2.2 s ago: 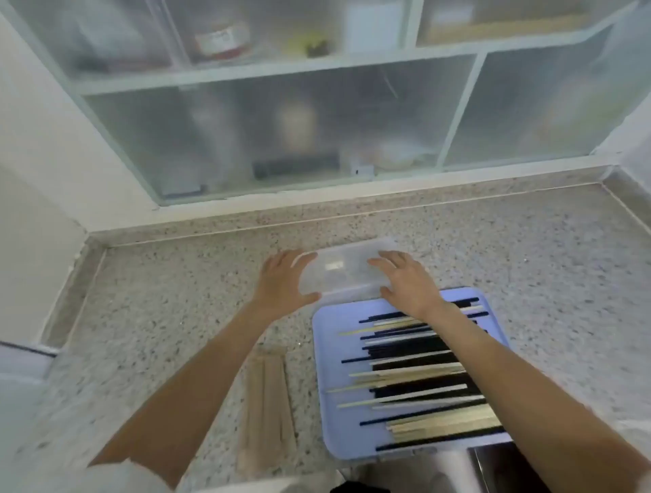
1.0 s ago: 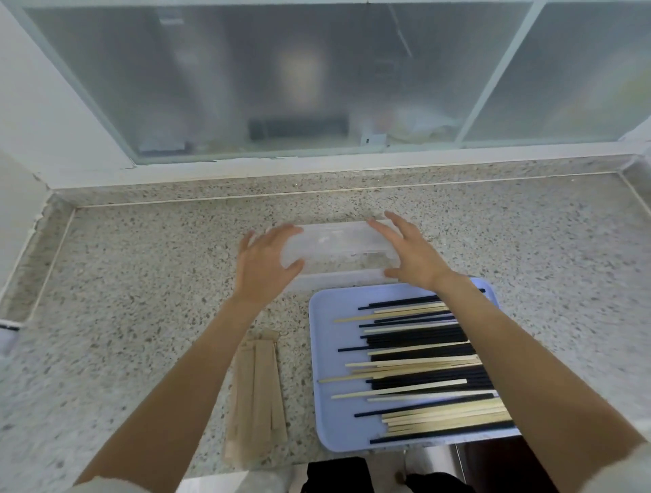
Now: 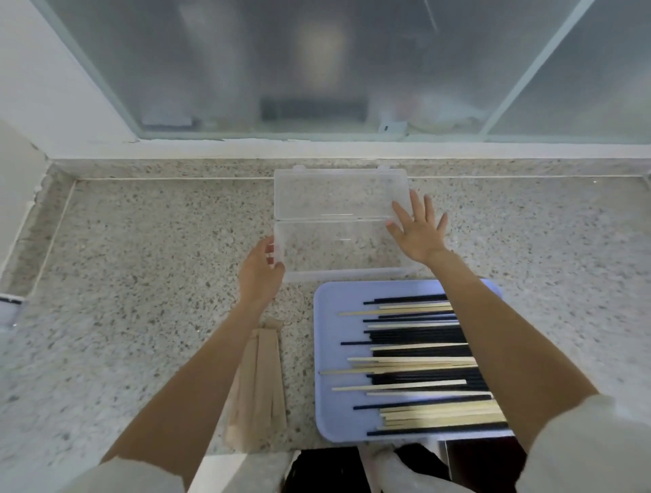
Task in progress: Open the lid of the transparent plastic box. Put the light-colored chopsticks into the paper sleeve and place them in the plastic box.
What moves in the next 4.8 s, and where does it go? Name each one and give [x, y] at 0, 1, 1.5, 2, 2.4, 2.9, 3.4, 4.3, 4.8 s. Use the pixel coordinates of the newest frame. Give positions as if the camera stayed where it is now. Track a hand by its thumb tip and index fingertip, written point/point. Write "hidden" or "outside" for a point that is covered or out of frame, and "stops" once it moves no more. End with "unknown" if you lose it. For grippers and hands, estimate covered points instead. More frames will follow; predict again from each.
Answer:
brown paper sleeve: [267, 381] [267, 381] [267, 381] [270, 375] [270, 391] [257, 444] [265, 445] [272, 455] [241, 459]
light wooden chopstick: hidden [418, 364] [416, 356] [380, 354] [370, 392] [399, 467] [393, 479] outside [325, 462]
left hand: [277, 261]/[273, 236] [265, 389]/[255, 366] [263, 386]/[254, 365] [270, 365]/[260, 350] [262, 374]/[264, 379] [244, 443]/[246, 433] [282, 446]/[287, 434] [311, 466]/[308, 443] [276, 452]/[275, 437]
right hand: [389, 222]/[395, 202] [376, 367]/[366, 355] [367, 346]/[367, 347] [329, 353]/[323, 349] [324, 379]/[317, 367] [338, 450]/[332, 446] [335, 461]/[331, 453] [330, 471]/[329, 471] [401, 466]/[393, 475]

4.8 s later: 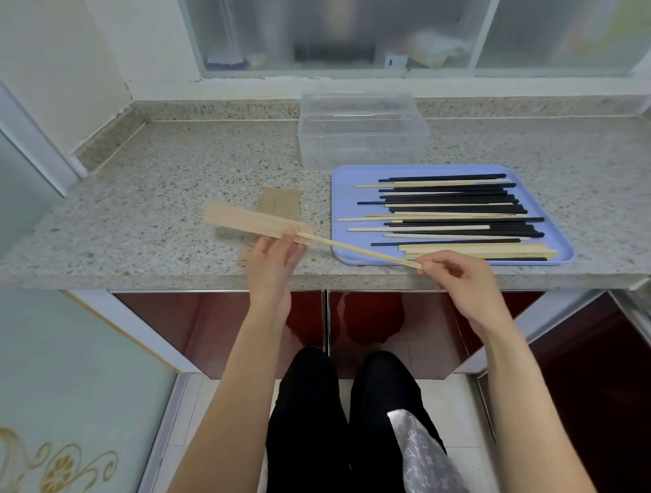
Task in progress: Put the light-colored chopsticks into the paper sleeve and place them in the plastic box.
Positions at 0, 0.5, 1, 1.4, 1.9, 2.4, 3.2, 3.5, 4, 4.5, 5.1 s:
brown paper sleeve: [257, 223] [313, 212] [332, 188] [326, 194] [330, 201] [322, 208] [320, 206] [331, 156] [349, 132] [338, 159] [338, 159]
light wooden chopstick: [341, 245] [347, 238] [364, 216] [363, 219] [363, 218] [363, 218] [366, 213] [372, 169] [378, 125] [369, 160] [369, 160]
light wooden chopstick: hidden hidden [476, 246] [461, 225] [462, 234] [431, 224] [369, 207] [375, 165] [378, 122] [369, 158] [369, 158]
left hand: [292, 229]/[291, 221] [345, 229]/[342, 218] [363, 209]/[362, 202] [355, 211]/[355, 204] [366, 214]/[362, 204] [354, 211]/[351, 203] [359, 207]/[351, 203] [359, 163]/[365, 166] [328, 144]/[333, 129] [307, 163]/[307, 159] [309, 229]/[284, 201]
right hand: [423, 264]/[414, 262] [422, 247]/[414, 246] [442, 240]/[438, 240] [436, 214]/[439, 212] [418, 222]/[415, 220] [486, 220]/[476, 214] [433, 221]/[441, 195] [444, 186]/[437, 181] [431, 105]/[421, 108] [376, 165]/[369, 169] [370, 214]/[360, 210]

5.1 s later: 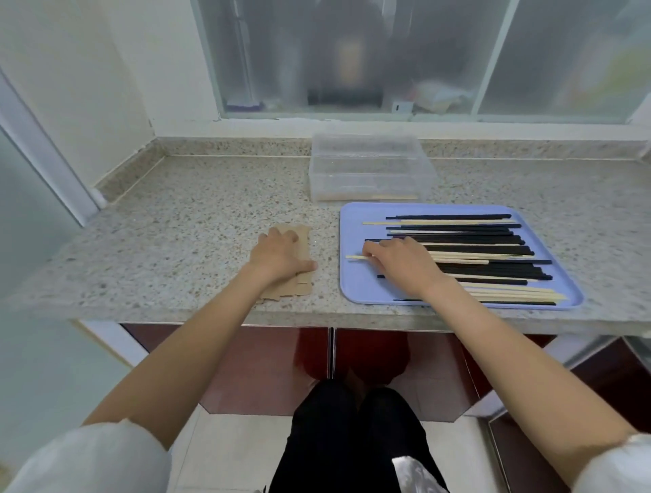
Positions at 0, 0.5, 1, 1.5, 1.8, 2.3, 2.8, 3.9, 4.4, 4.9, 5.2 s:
brown paper sleeve: [280, 266] [282, 268] [296, 239] [340, 240] [342, 243] [347, 238] [308, 233] [300, 223] [314, 241] [323, 245] [290, 241]
light wooden chopstick: [419, 259] [421, 257] [420, 248] [434, 232] [401, 246] [452, 247] [427, 272] [408, 293] [417, 297] [408, 286] [355, 260]
left hand: [318, 265]/[294, 237] [297, 263]/[276, 227] [297, 229]/[296, 227] [342, 230]/[348, 230] [343, 238]/[352, 233] [363, 243]/[360, 226] [295, 207]/[324, 201] [275, 211]/[315, 201] [340, 250]/[343, 252] [349, 252]/[353, 254] [317, 245]/[322, 242]
right hand: [377, 253]/[368, 248] [383, 261]/[362, 255] [383, 241]/[377, 237] [479, 196]/[477, 198] [439, 203]/[438, 204] [404, 221]/[392, 223] [375, 261]/[369, 268] [357, 266]/[354, 267] [381, 274]/[373, 271] [378, 274]/[382, 259] [421, 278]/[416, 281]

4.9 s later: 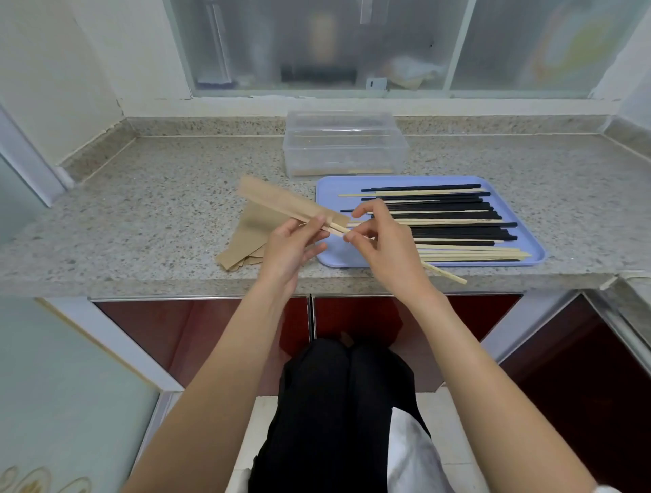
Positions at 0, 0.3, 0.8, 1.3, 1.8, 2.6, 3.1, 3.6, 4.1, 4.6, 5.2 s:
brown paper sleeve: [293, 204] [260, 203] [309, 206] [332, 188] [327, 188] [296, 196] [289, 207] [273, 214] [280, 204] [337, 116] [333, 147]
light wooden chopstick: [378, 245] [326, 223] [335, 220] [364, 212] [361, 206] [336, 212] [329, 223] [314, 218] [322, 211] [372, 131] [354, 146]
light wooden chopstick: hidden hidden hidden [435, 216] [393, 185] [406, 219] [395, 229] [351, 214] [324, 206] [374, 124] [354, 142]
left hand: [320, 214]/[324, 216] [289, 209]/[294, 206] [334, 213]/[339, 213] [353, 207]/[352, 203] [347, 204]/[348, 202] [323, 206]/[324, 204] [320, 215]/[322, 213] [306, 211]/[305, 220] [312, 205]/[310, 214] [323, 150]/[329, 155] [313, 158]/[316, 142]
right hand: [349, 233]/[352, 219] [391, 236]/[386, 239] [373, 233]/[369, 232] [411, 218]/[407, 218] [422, 193]/[420, 193] [448, 231]/[443, 227] [448, 238]/[443, 234] [443, 240]/[453, 204] [390, 238]/[399, 206] [431, 156]/[429, 153] [388, 138]/[389, 137]

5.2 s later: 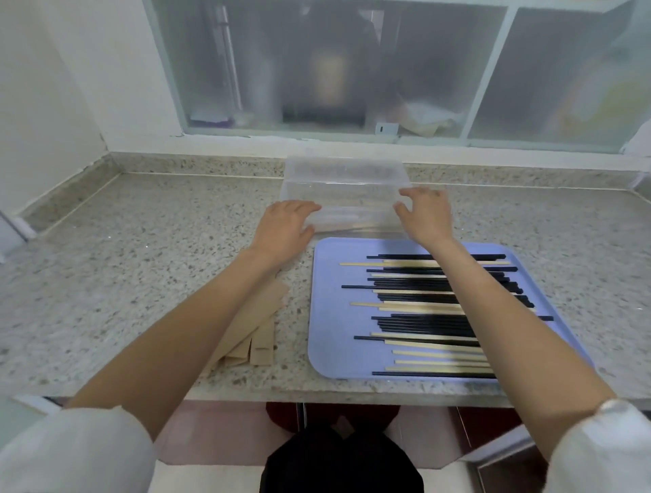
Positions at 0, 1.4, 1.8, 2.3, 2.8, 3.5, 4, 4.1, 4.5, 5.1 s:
brown paper sleeve: [336, 217] [328, 228] stops
brown paper sleeve: [249, 318] [249, 317] [234, 295] [290, 265] [293, 264] [251, 264] [260, 278] [268, 277] [289, 279] [311, 276]
light wooden chopstick: [361, 221] [358, 240] stops
light wooden chopstick: [361, 218] [358, 238] stops
light wooden chopstick: hidden [398, 325] [409, 334] [425, 336] [412, 344] [349, 321] [316, 315] [325, 312] [332, 316] [344, 328]
left hand: [312, 222]/[317, 202] [247, 349]/[240, 313] [247, 301]/[249, 277] [287, 275]/[296, 262] [292, 279]/[298, 259] [269, 284]/[277, 273] [283, 294]/[288, 283] [287, 295]/[292, 284] [309, 301]/[317, 296] [325, 306]/[330, 299]
right hand: [400, 201]/[401, 197] [350, 342]/[347, 341] [352, 336]/[348, 333] [359, 317]/[351, 312] [349, 311]/[346, 304] [373, 333]/[365, 336] [387, 343]/[378, 334] [405, 342]/[396, 342] [413, 331]/[403, 324] [414, 307]/[411, 301]

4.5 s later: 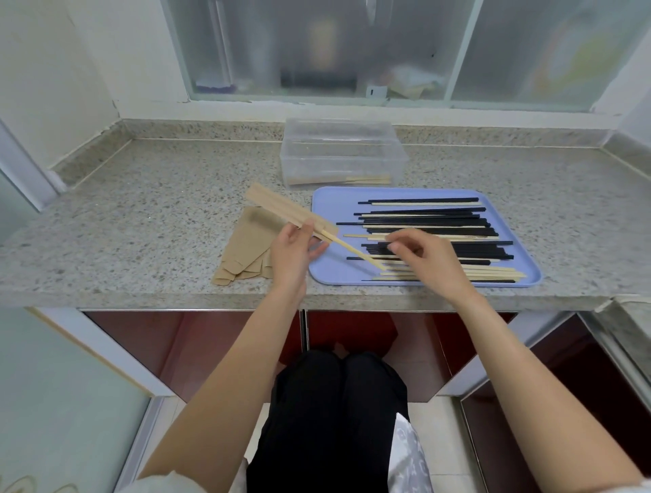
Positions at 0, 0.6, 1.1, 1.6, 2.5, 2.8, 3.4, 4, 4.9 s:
brown paper sleeve: [292, 211] [311, 210] [300, 212] [291, 211] [260, 208] [272, 210] [291, 209] [335, 144] [317, 171]
light wooden chopstick: [328, 235] [338, 246] [331, 240] [325, 234] [304, 222] [314, 227] [328, 226] [358, 145] [346, 178]
light wooden chopstick: hidden [434, 237] [429, 229] [409, 241] [341, 228] [316, 223] [330, 222] [358, 142] [346, 175]
left hand: [309, 222]/[315, 220] [322, 227]/[326, 224] [314, 226]/[318, 224] [311, 225]/[314, 223] [290, 216]/[289, 214] [301, 218]/[298, 216] [317, 218]/[314, 218] [327, 141]/[329, 135] [277, 248]/[267, 229]
right hand: [393, 244]/[385, 241] [397, 235]/[395, 232] [390, 221]/[391, 224] [372, 237]/[362, 232] [410, 243]/[404, 252] [382, 243]/[380, 245] [377, 241]/[373, 232] [409, 141]/[397, 139] [365, 231]/[362, 230]

